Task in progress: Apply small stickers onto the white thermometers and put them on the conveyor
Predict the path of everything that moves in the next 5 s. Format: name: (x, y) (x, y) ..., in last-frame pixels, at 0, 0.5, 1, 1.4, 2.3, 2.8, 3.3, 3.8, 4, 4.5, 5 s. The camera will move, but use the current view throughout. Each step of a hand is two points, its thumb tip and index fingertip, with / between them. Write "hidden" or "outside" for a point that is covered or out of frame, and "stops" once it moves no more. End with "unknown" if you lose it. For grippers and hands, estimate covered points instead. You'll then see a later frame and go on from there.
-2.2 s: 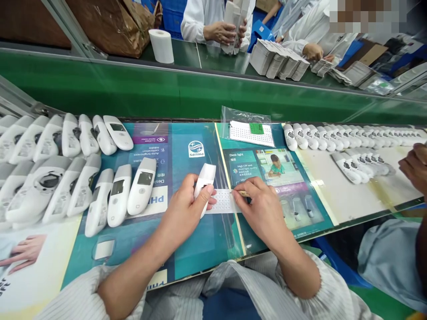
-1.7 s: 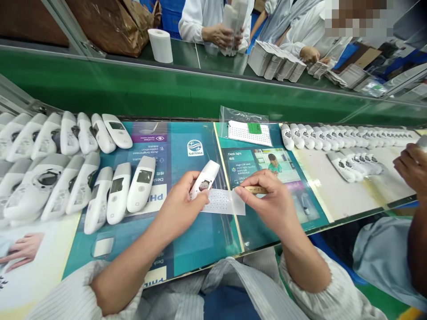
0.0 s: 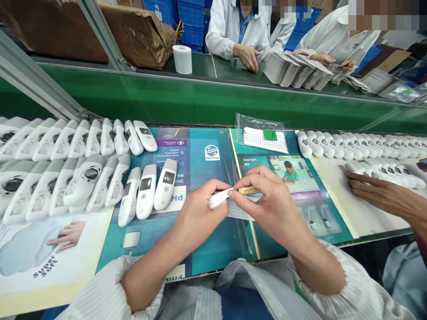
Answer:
white thermometer: (221, 198) (220, 198) (237, 200) (314, 173) (322, 172) hidden hidden hidden hidden hidden hidden
white thermometer: (165, 185) (165, 185) (165, 185) (169, 176) (229, 191) (230, 193) (229, 204) (229, 206) (229, 207) stops
wooden-handled sticker tool: (246, 190) (246, 190) (266, 204) (341, 176) (256, 200) (256, 202) (257, 197) (253, 198) (253, 198) (254, 200) (255, 201)
left hand: (223, 200)/(231, 194) (229, 195)/(233, 192) (231, 198)/(235, 199) (177, 183)/(166, 174) (231, 192)/(233, 187) (233, 192)/(234, 189) (235, 206)/(240, 201) (232, 209)/(239, 204) (234, 209)/(240, 204) (233, 213)/(242, 208) (232, 213)/(243, 209)
right hand: (234, 191)/(235, 193) (234, 190)/(235, 194) (240, 204)/(236, 192) (320, 172)/(325, 175) (255, 201)/(250, 201) (247, 200)/(248, 203) (242, 199)/(242, 202) (238, 200)/(240, 204) (238, 201)/(240, 205) (239, 203)/(241, 208) (240, 205)/(242, 210)

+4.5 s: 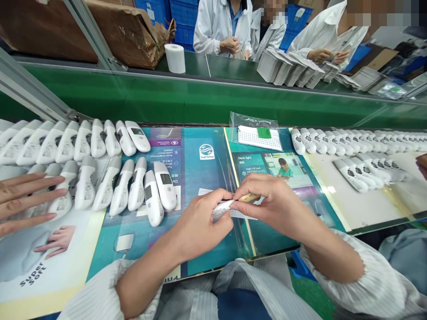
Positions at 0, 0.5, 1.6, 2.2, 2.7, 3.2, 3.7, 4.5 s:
white thermometer: (223, 208) (224, 209) (259, 225) (317, 181) (324, 182) hidden hidden hidden
white thermometer: (165, 185) (165, 185) (165, 185) (186, 169) (228, 188) (227, 189) (224, 189) (227, 194)
wooden-handled sticker tool: (248, 197) (249, 199) (296, 225) (340, 176) (257, 207) (251, 199) (254, 197) (267, 194)
white sheet of small stickers: (236, 211) (236, 211) (236, 211) (236, 211) (239, 198) (234, 199) (234, 198) (236, 204)
left hand: (227, 211)/(237, 207) (226, 211)/(237, 207) (250, 224)/(258, 221) (185, 178)/(181, 162) (233, 197)/(227, 183) (227, 194)/(230, 187) (228, 187)/(226, 182) (224, 201)/(230, 189)
right hand: (233, 202)/(235, 207) (234, 204)/(236, 209) (258, 238)/(257, 220) (323, 172)/(326, 170) (252, 202)/(247, 206) (243, 197)/(242, 198) (244, 194)/(243, 196) (248, 195)/(248, 196)

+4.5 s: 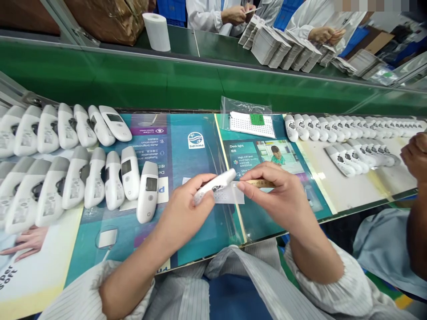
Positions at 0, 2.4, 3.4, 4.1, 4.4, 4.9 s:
white thermometer: (215, 185) (312, 169) hidden hidden hidden hidden
white thermometer: (147, 192) (159, 177) (209, 189) (206, 203) stops
wooden-handled sticker tool: (258, 183) (324, 159) (241, 194) (231, 190) stops
left hand: (213, 192)/(220, 180) (155, 184)/(154, 168) (216, 184)/(212, 171) (213, 204)/(225, 199) (212, 207)/(225, 204) (214, 206)/(224, 206)
right hand: (238, 185)/(238, 186) (311, 157)/(312, 151) (231, 194)/(231, 196) (219, 195)/(217, 197) stops

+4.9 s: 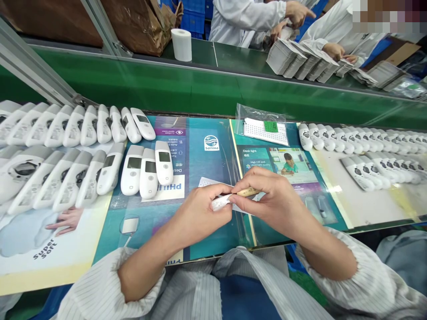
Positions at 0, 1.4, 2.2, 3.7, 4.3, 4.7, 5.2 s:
white thermometer: (222, 202) (333, 166) (334, 171) hidden hidden hidden hidden
white thermometer: (164, 163) (173, 141) (222, 181) (221, 203) (222, 204) stops
wooden-handled sticker tool: (246, 192) hidden (253, 203) (249, 190) stops
white sheet of small stickers: (231, 196) (231, 196) (236, 195) (236, 226) stops
left hand: (228, 205)/(237, 205) (172, 151)/(180, 156) (226, 180)/(227, 173) (226, 207)/(236, 200) (225, 208)/(234, 204) (224, 210)/(233, 208) (226, 211)/(233, 209)
right hand: (232, 197)/(232, 198) (336, 150)/(339, 153) (245, 202)/(243, 204) (232, 197)/(235, 199) (231, 200)/(235, 200) stops

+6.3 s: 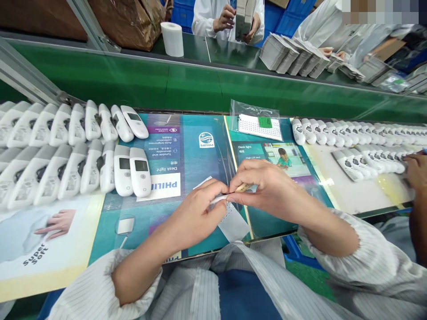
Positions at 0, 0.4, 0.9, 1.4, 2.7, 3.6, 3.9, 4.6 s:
white thermometer: (220, 199) (234, 186) (302, 165) hidden hidden hidden hidden hidden
white thermometer: (140, 172) (140, 172) hidden hidden (240, 178) (232, 188) stops
wooden-handled sticker tool: (242, 188) (263, 179) (332, 162) hidden (268, 188) (258, 182) (257, 182) (255, 182)
white sheet of small stickers: (231, 220) (231, 220) (240, 196) (247, 180) (250, 182) (247, 202) stops
left hand: (226, 199)/(230, 206) (227, 189)/(232, 187) unknown
right hand: (228, 197)/(231, 196) (237, 196)/(240, 174) (311, 157)/(307, 159) (314, 152)/(311, 151) (257, 186)/(256, 188) (241, 185)/(242, 186) stops

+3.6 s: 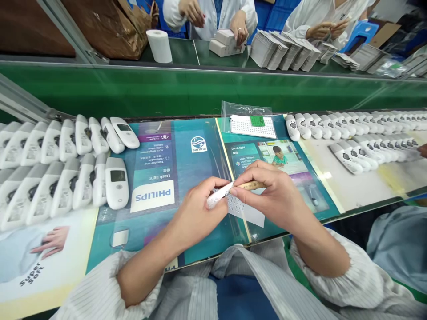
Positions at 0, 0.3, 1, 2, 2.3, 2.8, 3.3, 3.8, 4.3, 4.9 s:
white thermometer: (220, 196) (218, 196) (218, 195) (301, 173) (313, 163) (332, 156) hidden hidden hidden hidden
white thermometer: (117, 182) (117, 182) (117, 182) (131, 169) (135, 164) (216, 206) (209, 211) (206, 205) (216, 220) (214, 223)
wooden-handled sticker tool: (250, 185) (248, 186) (246, 186) (334, 176) (333, 171) (259, 207) (249, 202) (257, 202) (242, 213) (240, 212)
white sheet of small stickers: (242, 208) (242, 208) (242, 208) (242, 208) (242, 208) (242, 208) (232, 201) (230, 210) stops
left hand: (225, 199)/(233, 189) (225, 200)/(233, 190) (222, 198)/(233, 190) (145, 173)/(132, 176) (148, 167)/(148, 166) (222, 203)/(215, 188) (213, 207)/(202, 194) (210, 205)/(205, 188) (221, 225)/(226, 215) (221, 226)/(227, 217)
right hand: (232, 190)/(233, 190) (231, 190)/(231, 191) (230, 189)/(230, 190) (311, 172)/(311, 174) (311, 170)/(317, 163) (254, 207)/(249, 206) (242, 201)/(238, 202) (242, 202)/(244, 205) (227, 219)/(224, 220) (225, 218)/(223, 220)

